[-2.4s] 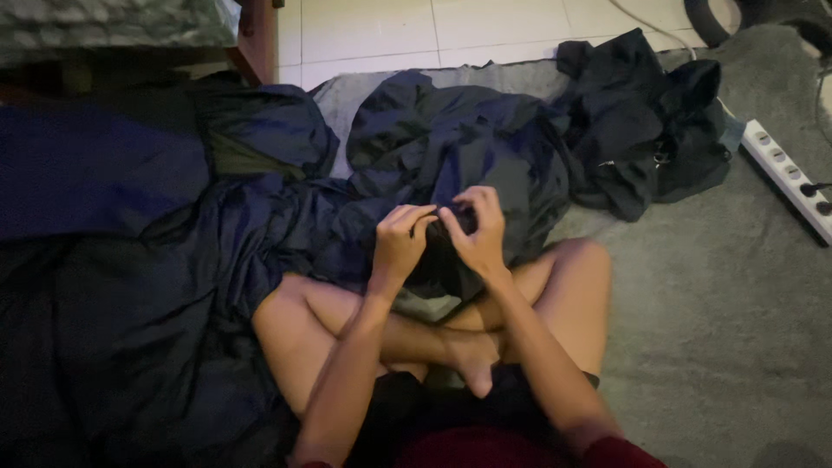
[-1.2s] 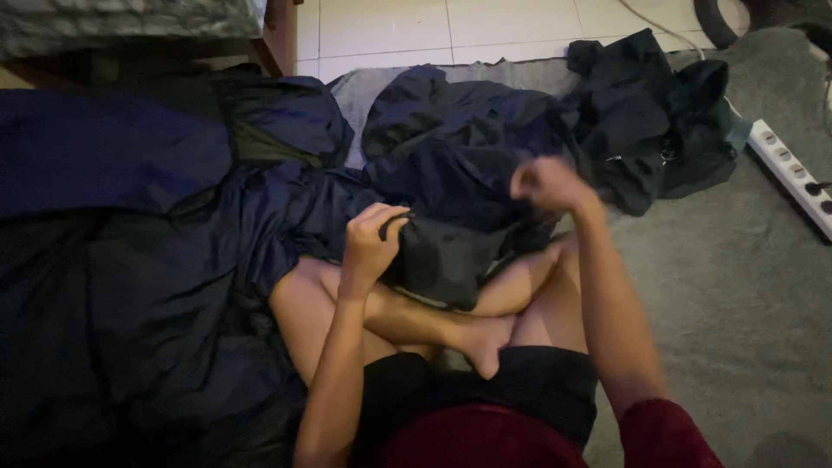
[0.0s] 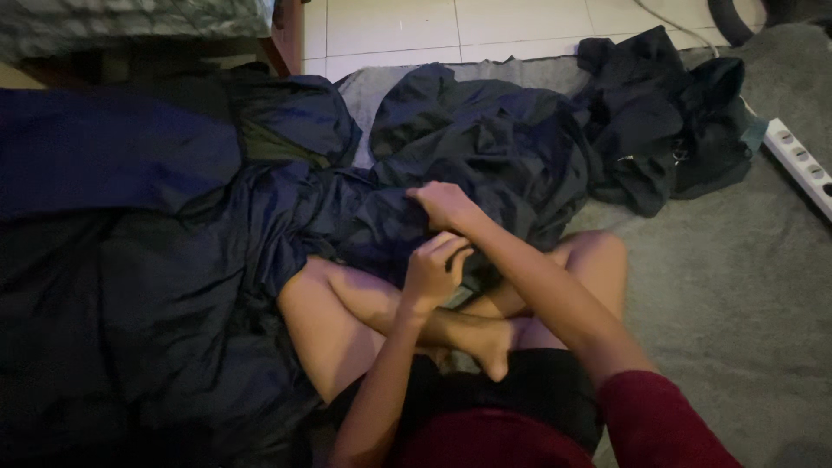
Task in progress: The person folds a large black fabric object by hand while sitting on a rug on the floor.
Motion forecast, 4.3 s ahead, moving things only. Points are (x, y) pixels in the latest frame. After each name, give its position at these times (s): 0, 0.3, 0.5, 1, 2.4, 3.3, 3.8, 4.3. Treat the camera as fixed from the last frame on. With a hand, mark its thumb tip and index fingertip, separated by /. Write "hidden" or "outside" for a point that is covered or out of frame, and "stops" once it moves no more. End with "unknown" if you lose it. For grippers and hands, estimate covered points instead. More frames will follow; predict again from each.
left hand: (475, 255)/(474, 250) (435, 233)/(438, 227) (431, 226)/(440, 222) (426, 230)/(433, 227) (447, 208)/(442, 210) (441, 211)/(435, 212) (452, 198)/(455, 196) (447, 203)/(449, 200)
right hand: (419, 227)/(408, 205) (519, 99)/(523, 86) (473, 183)/(477, 157) (534, 153)/(550, 163) (442, 200)/(450, 201) (472, 175)/(477, 181) (450, 193)/(454, 191) (443, 194)/(452, 196)

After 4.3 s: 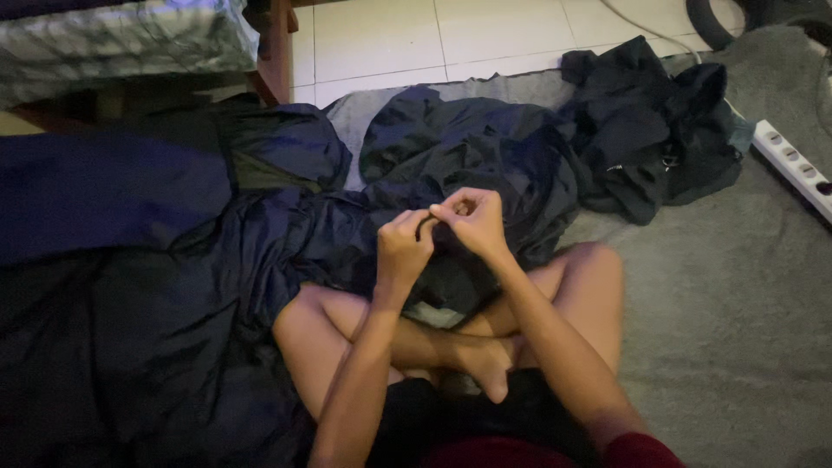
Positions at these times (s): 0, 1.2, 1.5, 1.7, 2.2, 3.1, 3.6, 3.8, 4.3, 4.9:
left hand: (435, 224)/(436, 221) (439, 223)/(434, 214) (431, 213)/(429, 214) (395, 207)/(396, 207) (415, 215)/(405, 212) (439, 223)/(439, 221) (446, 231)/(437, 213) (441, 228)/(434, 226) (456, 233)/(452, 220) (446, 226)/(449, 225)
right hand: (431, 215)/(440, 217) (437, 209)/(446, 210) (437, 222)/(437, 221) (457, 225)/(464, 211) (437, 234)/(428, 192) (438, 212)/(447, 219) (449, 208)/(451, 213) (446, 217)/(449, 222) stops

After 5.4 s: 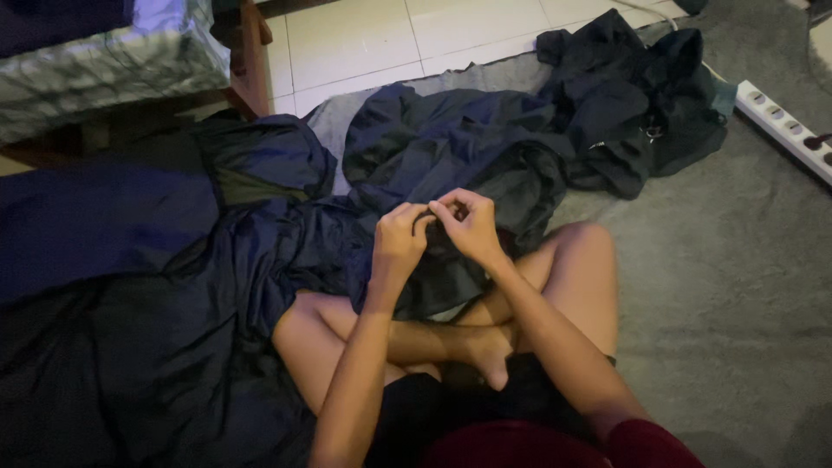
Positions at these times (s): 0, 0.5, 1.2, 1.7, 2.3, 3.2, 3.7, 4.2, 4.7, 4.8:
left hand: (434, 219)/(434, 218) (388, 206)/(399, 202) (404, 205)/(396, 202) (415, 209)/(412, 209) (412, 203)/(412, 197) (414, 213)/(415, 215) (421, 229)/(419, 230) (431, 227)/(429, 224) (442, 225)/(439, 225) (435, 228)/(434, 228)
right hand: (433, 212)/(438, 215) (454, 231)/(454, 222) (429, 206)/(423, 179) (415, 204)/(415, 198) (407, 200)/(411, 191) (425, 205)/(428, 204) (432, 212)/(432, 215) (432, 212)/(434, 214) (443, 210)/(446, 212) (453, 207)/(455, 210)

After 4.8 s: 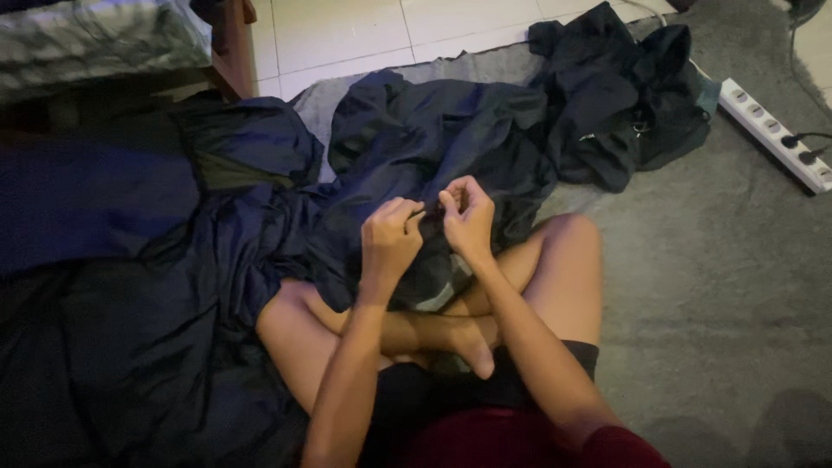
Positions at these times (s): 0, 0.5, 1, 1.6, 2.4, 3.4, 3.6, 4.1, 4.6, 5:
left hand: (425, 216)/(424, 216) (430, 207)/(424, 194) (411, 216)/(416, 213) (419, 216)/(412, 215) (416, 210)/(413, 201) (371, 237)/(372, 232) (389, 223)/(383, 217) (416, 243)/(413, 237) (405, 236)/(412, 240) (426, 245)/(419, 231)
right hand: (444, 196)/(446, 199) (423, 200)/(428, 196) (437, 190)/(441, 189) (430, 199)/(434, 196) (447, 177)/(452, 179) (513, 130)/(495, 118) (504, 124)/(493, 84) (407, 235)/(418, 229) (419, 232)/(421, 224) (422, 234)/(427, 229)

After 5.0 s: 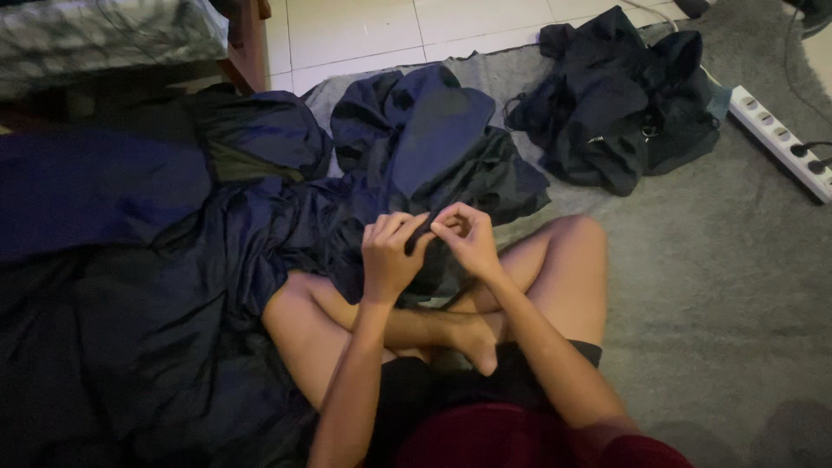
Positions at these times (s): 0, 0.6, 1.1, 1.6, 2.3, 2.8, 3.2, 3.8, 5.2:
left hand: (434, 240)/(428, 226) (420, 228)/(421, 229) (424, 206)/(428, 206) (442, 225)/(440, 225) (434, 223)/(430, 228) (445, 221)/(441, 222) (442, 233)/(442, 209) (424, 231)/(431, 220) (429, 252)/(423, 212)
right hand: (430, 230)/(435, 225) (436, 217)/(440, 216) (441, 190)/(443, 190) (447, 196)/(456, 196) (453, 195)/(459, 196) (450, 197)/(457, 196) (445, 197)/(453, 196) (466, 187)/(470, 187) (446, 204)/(454, 207)

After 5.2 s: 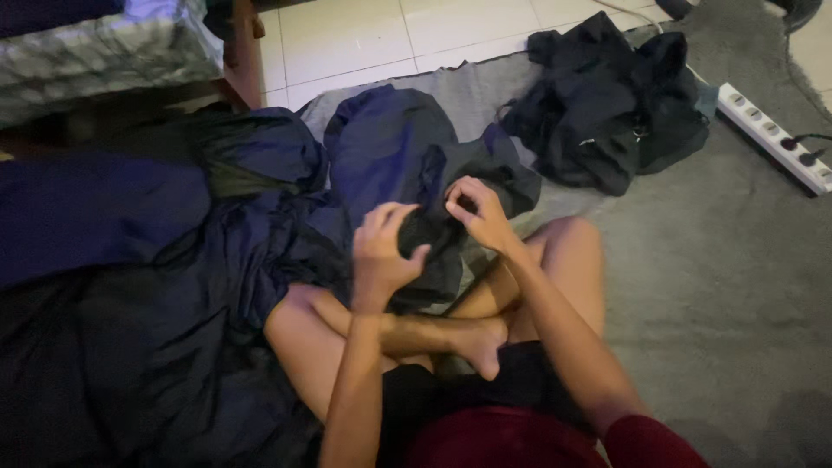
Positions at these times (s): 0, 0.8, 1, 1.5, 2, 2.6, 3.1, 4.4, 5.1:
left hand: (427, 257)/(419, 219) (439, 224)/(431, 195) (464, 191)/(450, 182) (443, 196)/(424, 167) (453, 224)/(435, 193) (440, 227)/(424, 188) (446, 227)/(439, 217) (443, 236)/(442, 210) (463, 194)/(480, 175)
right hand: (442, 210)/(450, 213) (457, 177)/(470, 177) (457, 146)/(452, 151) (446, 209)/(447, 194) (457, 198)/(454, 199) (436, 217)/(443, 209) (435, 211)/(443, 205) (445, 223)/(446, 210) (463, 202)/(469, 180)

